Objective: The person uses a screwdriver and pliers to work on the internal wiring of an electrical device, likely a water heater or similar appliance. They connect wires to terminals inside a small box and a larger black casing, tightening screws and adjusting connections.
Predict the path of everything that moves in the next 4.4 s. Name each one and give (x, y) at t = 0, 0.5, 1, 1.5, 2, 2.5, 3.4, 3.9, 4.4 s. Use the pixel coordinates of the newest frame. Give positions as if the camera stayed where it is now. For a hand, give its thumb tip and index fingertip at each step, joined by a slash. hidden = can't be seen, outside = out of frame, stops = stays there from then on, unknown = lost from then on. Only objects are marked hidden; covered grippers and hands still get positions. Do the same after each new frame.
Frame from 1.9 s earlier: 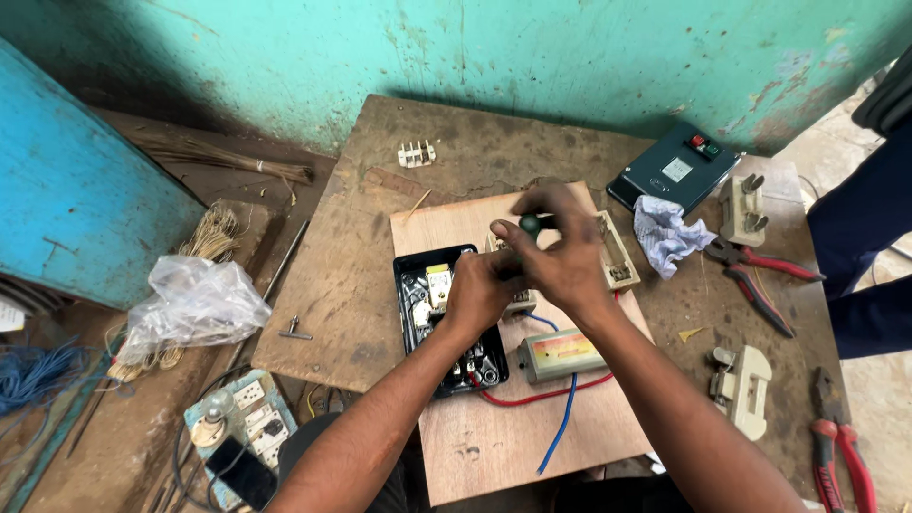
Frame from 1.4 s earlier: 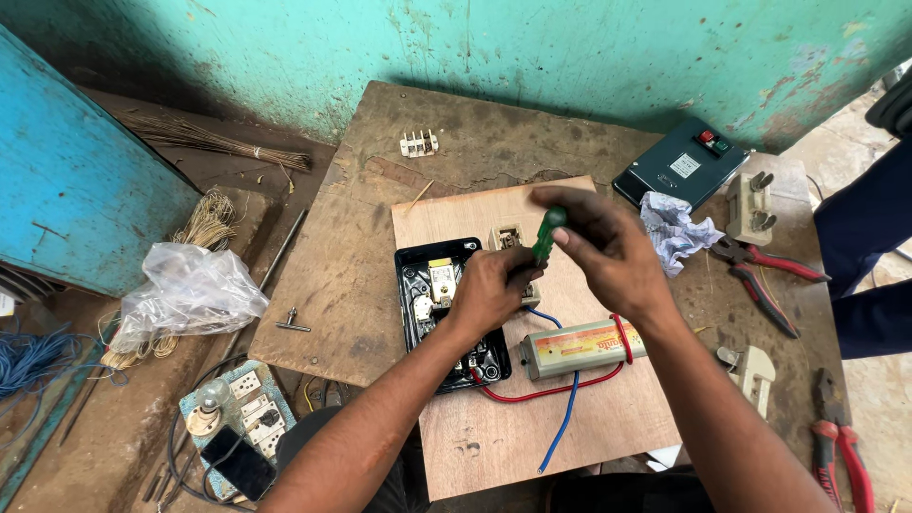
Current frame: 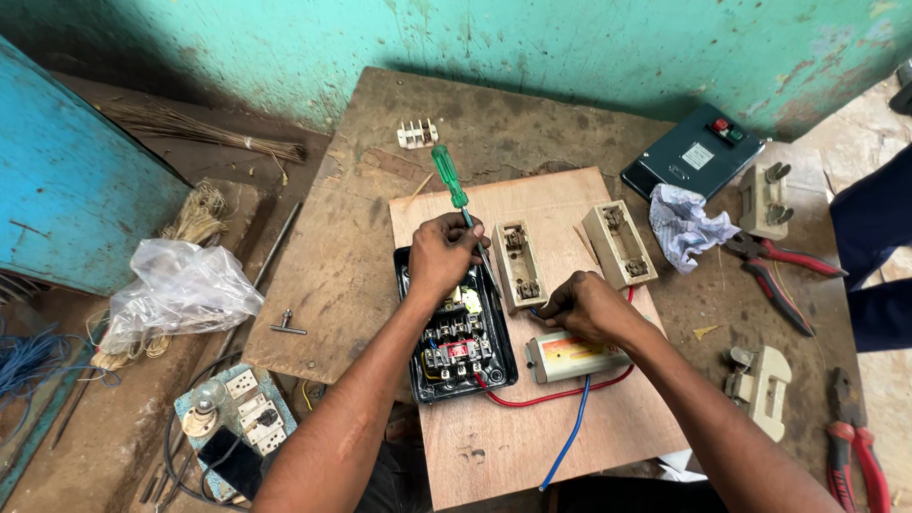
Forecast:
green-handled screwdriver: (466, 215) (464, 222) (470, 219) (472, 220) (480, 216) (485, 214) (461, 214) stops
long blue wire: (574, 433) (574, 433) (574, 433) (574, 433) (574, 433) (557, 425) (517, 407) (518, 405) (514, 413)
right hand: (556, 320)/(546, 312) (554, 328)/(546, 320) (533, 320)/(540, 316) (540, 322)/(548, 319) (539, 327)/(548, 323) (576, 398)/(559, 381) (509, 411)/(517, 404) (508, 399)/(517, 400) (502, 418)/(510, 416)

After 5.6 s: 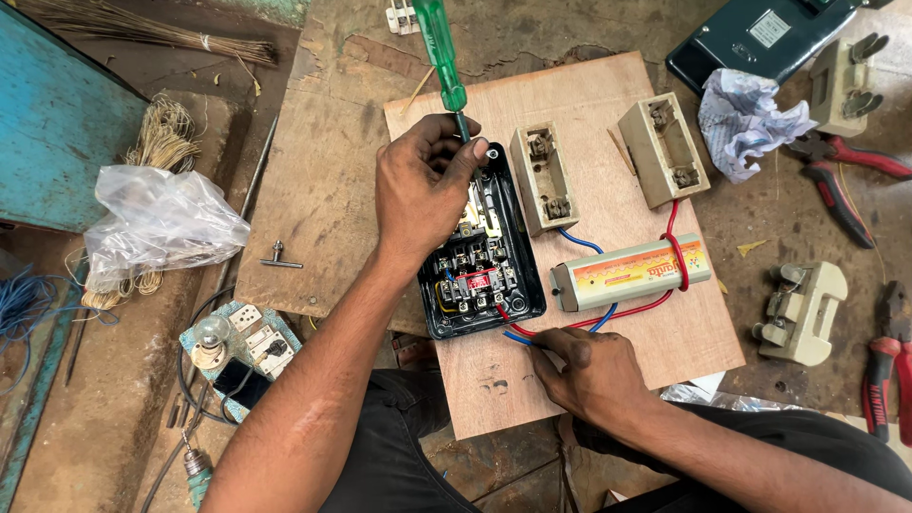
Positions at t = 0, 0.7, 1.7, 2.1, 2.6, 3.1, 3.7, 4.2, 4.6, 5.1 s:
green-handled screwdriver: (460, 121) (453, 166) (456, 165) (457, 166) (460, 165) (497, 230) (534, 294) (540, 294) stops
long blue wire: (553, 348) (569, 370) (569, 370) (561, 356) (542, 338) (577, 378) stops
red wire: (586, 323) (567, 331) (550, 335) (568, 345) stops
left hand: (479, 148)/(470, 136) (474, 186)/(473, 166) (465, 178)/(458, 171) (467, 180)/(460, 173) (469, 180)/(459, 175) (512, 257)/(509, 241) (526, 304)/(528, 273) (529, 309)/(535, 273) stops
right hand: (538, 354)/(541, 345) (585, 347)/(579, 323) (558, 353)/(557, 337) (556, 364)/(558, 354) (529, 338)/(538, 331) (555, 344)/(563, 324) (556, 317)/(569, 267) (565, 317)/(583, 268) stops

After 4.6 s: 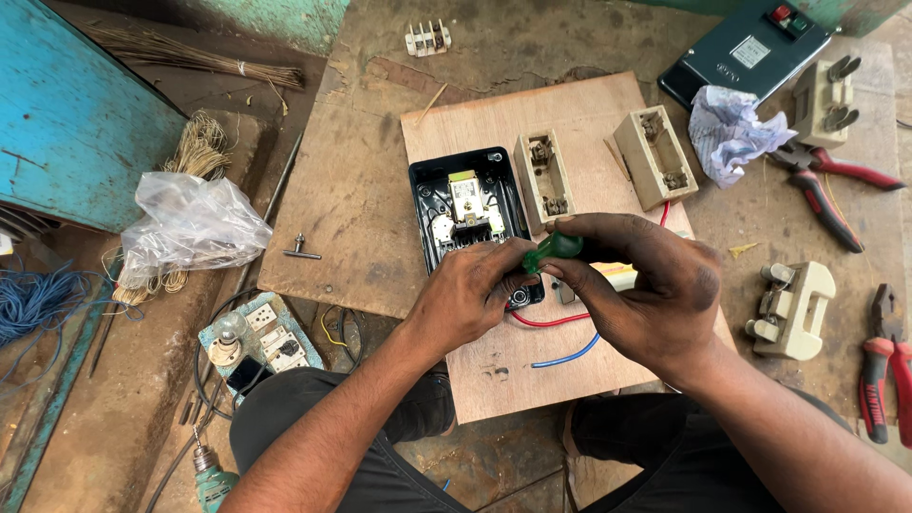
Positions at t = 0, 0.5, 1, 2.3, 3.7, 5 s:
green-handled screwdriver: (536, 259) (537, 259) (543, 261) hidden (521, 261) (502, 265)
left hand: (524, 281)/(538, 241) (522, 283)/(536, 242) (525, 282)/(538, 248) (502, 285)/(514, 273) (509, 286)/(515, 264) (509, 283)/(509, 265)
right hand: (552, 263)/(566, 220) (554, 263)/(569, 219) (543, 259)/(570, 225) (531, 239)/(535, 206) (530, 269)/(535, 225) (507, 281)/(498, 242)

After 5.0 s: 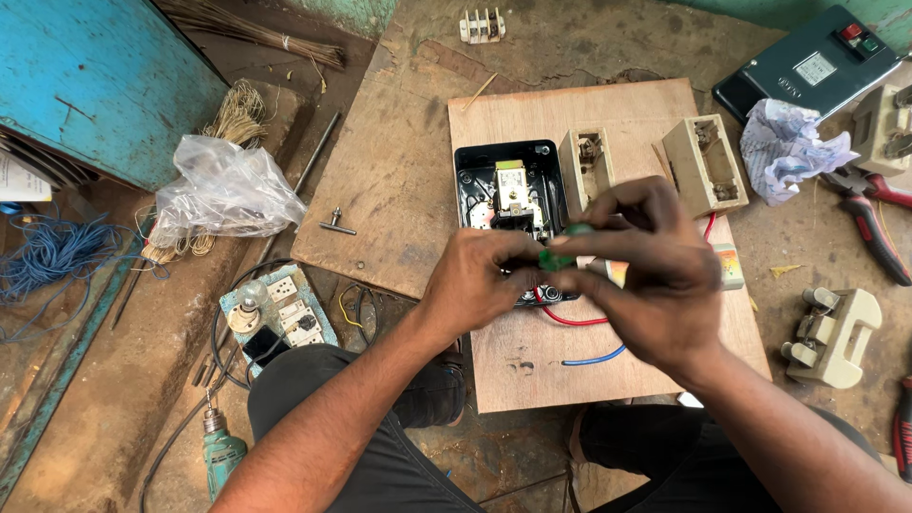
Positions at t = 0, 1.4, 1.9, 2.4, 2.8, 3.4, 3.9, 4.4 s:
green-handled screwdriver: (550, 258) (484, 161) (484, 159) (485, 159) (484, 158) (485, 158) (492, 157) (478, 151)
red wire: (587, 322) (659, 308) (658, 305) (636, 313) (638, 314) (665, 307) (662, 304) (660, 312)
left hand: (550, 278)/(551, 261) (488, 169)/(482, 172) (487, 165)/(481, 171) (488, 164)/(483, 170) (488, 164)/(482, 170) (486, 164)/(481, 166) (494, 164)/(490, 171) (476, 157)/(468, 163)
right hand: (561, 273)/(559, 232) (524, 309)/(544, 288) (540, 309)/(541, 290) (553, 321)/(525, 291) (548, 314)/(528, 288) (533, 295)/(537, 296) (530, 288)/(544, 286) (531, 306)/(544, 294)

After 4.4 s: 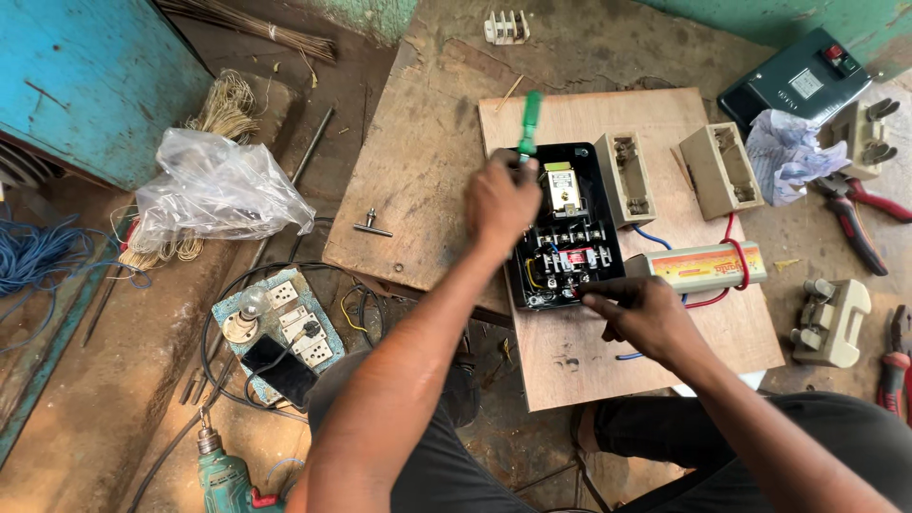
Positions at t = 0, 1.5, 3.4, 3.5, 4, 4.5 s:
green-handled screwdriver: (526, 154) (465, 178) stops
red wire: (695, 304) (666, 291) (669, 306) (661, 306) (676, 303) (676, 300)
left hand: (525, 160)/(512, 165) (572, 297)/(557, 295) (574, 271)/(559, 271) (570, 277)/(559, 278) (563, 289)/(566, 305) (560, 291)/(560, 306)
right hand: (584, 301)/(588, 290) (582, 304)/(570, 289) (578, 326)/(574, 297) (566, 329)/(573, 284) (589, 312)/(577, 292) (585, 308)/(570, 288)

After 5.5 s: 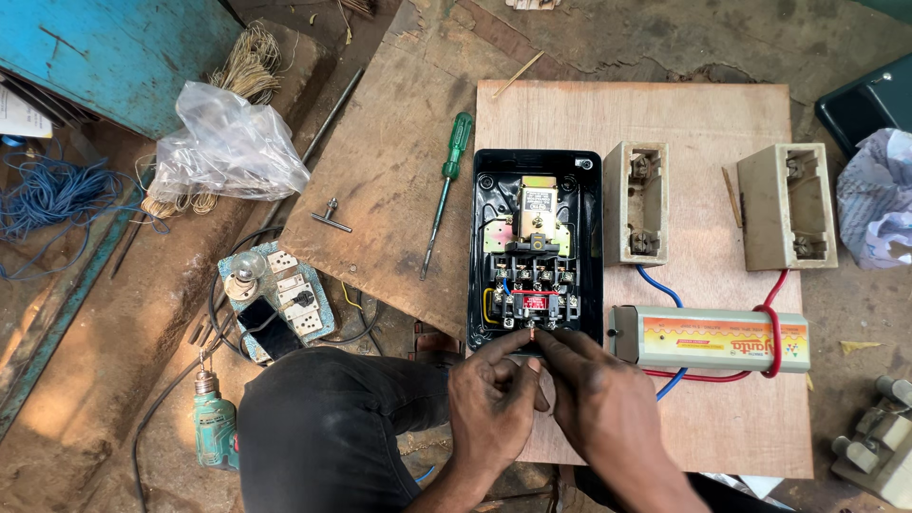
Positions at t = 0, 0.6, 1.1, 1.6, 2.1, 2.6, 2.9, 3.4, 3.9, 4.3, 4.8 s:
green-handled screwdriver: (447, 182) (447, 182) (447, 182) (447, 182) (447, 182) (447, 182) (447, 182) (447, 182) (447, 182) (440, 187) (475, 208)
red wire: (664, 373) (695, 377) (686, 376) (693, 373) (651, 373) (605, 382) (604, 393) (684, 403) stops
open black starter casing: (536, 251) (536, 251) (536, 251) (536, 251) (536, 251) (536, 251) (536, 251) (534, 256) (531, 252) (527, 261) (525, 296)
left hand: (534, 362)/(531, 334) (529, 396)/(525, 328) (525, 401)/(519, 335) (525, 397)/(522, 336) (547, 346)/(537, 334) (540, 340)/(547, 344) (543, 376)/(519, 350) (468, 314)/(462, 270) (446, 312)/(463, 265) (425, 239)/(406, 228) (469, 306)/(464, 258)
right hand: (557, 370)/(541, 335) (546, 343)/(556, 332) (542, 346)/(548, 336) (549, 346)/(562, 347) (729, 332)/(746, 314) (616, 374)/(619, 348) (602, 369)/(611, 342) (536, 347)/(577, 247) (532, 335)/(579, 244) (534, 348)/(572, 251) (583, 296)/(625, 194)

